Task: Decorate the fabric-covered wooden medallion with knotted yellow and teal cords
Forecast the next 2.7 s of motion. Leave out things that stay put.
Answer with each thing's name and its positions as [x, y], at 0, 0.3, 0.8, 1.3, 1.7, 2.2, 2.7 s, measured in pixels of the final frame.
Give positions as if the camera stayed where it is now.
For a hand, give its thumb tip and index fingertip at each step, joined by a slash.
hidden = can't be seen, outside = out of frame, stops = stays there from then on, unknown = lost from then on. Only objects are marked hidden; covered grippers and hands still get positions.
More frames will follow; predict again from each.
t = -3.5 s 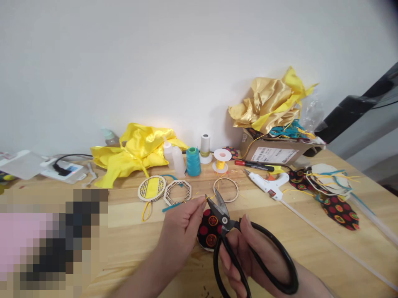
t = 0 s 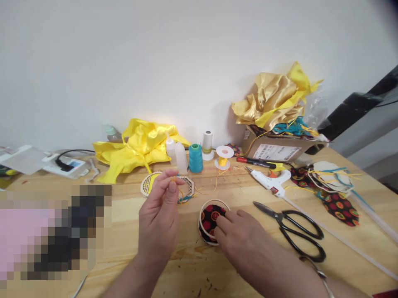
knotted yellow cord: [179, 180] [180, 181] [181, 181] [220, 216] [282, 192] [291, 211] [275, 213]
thin wooden ring: [215, 221] [214, 222] [213, 225] [216, 226] [216, 224] [215, 223] [211, 195]
black patterned fabric medallion: [214, 225] [214, 225] [214, 225] [214, 225] [218, 225] [217, 223] [213, 195]
left hand: [175, 184]/[181, 182] [176, 184]/[182, 182] [176, 185]/[185, 183] [223, 232]/[241, 243] [225, 251]/[224, 194] [213, 236]/[215, 191] [212, 207]/[210, 174]
right hand: [224, 239]/[218, 240] [221, 240]/[217, 241] [223, 241]/[219, 246] [217, 182]/[209, 202] [280, 170]/[279, 184] [287, 191]/[287, 209] [269, 193]/[266, 209]

